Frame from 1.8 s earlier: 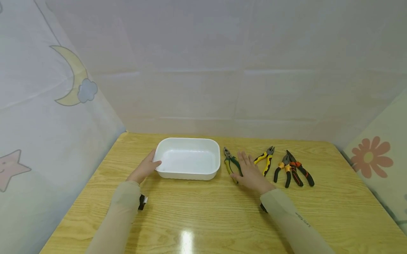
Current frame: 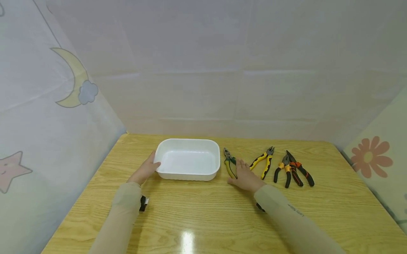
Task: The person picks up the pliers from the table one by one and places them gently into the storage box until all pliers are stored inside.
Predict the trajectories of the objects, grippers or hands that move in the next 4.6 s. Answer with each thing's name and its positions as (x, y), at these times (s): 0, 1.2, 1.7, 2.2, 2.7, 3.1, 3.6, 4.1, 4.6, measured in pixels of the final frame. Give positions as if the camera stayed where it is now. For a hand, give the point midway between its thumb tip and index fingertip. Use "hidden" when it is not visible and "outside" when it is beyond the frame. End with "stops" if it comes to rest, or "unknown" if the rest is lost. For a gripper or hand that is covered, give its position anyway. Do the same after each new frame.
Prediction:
green and yellow pliers: (231, 161) (230, 162) (233, 161) (235, 155) (234, 151) (232, 152) (227, 149) (219, 149) (211, 148)
right hand: (236, 169) (240, 171) (243, 169) (245, 165) (242, 159) (241, 155) (235, 153) (228, 153) (220, 153)

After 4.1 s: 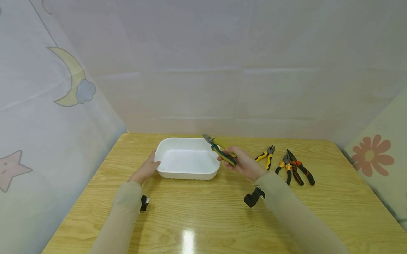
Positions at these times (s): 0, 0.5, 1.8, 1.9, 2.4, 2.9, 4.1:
green and yellow pliers: (219, 148) (211, 148) (197, 147) (196, 147) (190, 149) (187, 150) (184, 149)
right hand: (228, 152) (220, 152) (205, 149) (205, 149) (199, 149) (194, 150) (193, 146)

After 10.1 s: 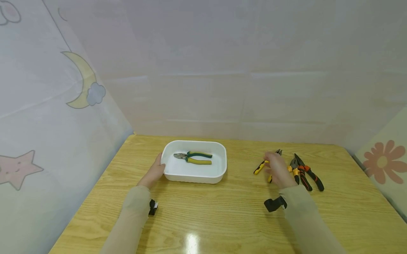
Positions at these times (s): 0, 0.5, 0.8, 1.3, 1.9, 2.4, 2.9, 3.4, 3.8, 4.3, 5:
right hand: (273, 152) (277, 152) (277, 153) (275, 154) (272, 158) (270, 162) (270, 165) (270, 165) (271, 168) (271, 169) (270, 174)

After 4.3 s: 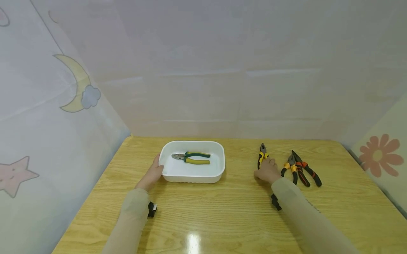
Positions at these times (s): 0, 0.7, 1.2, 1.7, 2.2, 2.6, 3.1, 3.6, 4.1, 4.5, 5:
yellow and black pliers: (263, 157) (262, 157) (263, 157) (264, 160) (264, 157) (262, 156) (258, 158) (257, 157) (256, 156) (254, 156) (252, 155)
right hand: (269, 166) (269, 172) (266, 167) (268, 157) (269, 156) (269, 155) (267, 156) (266, 157) (264, 156) stops

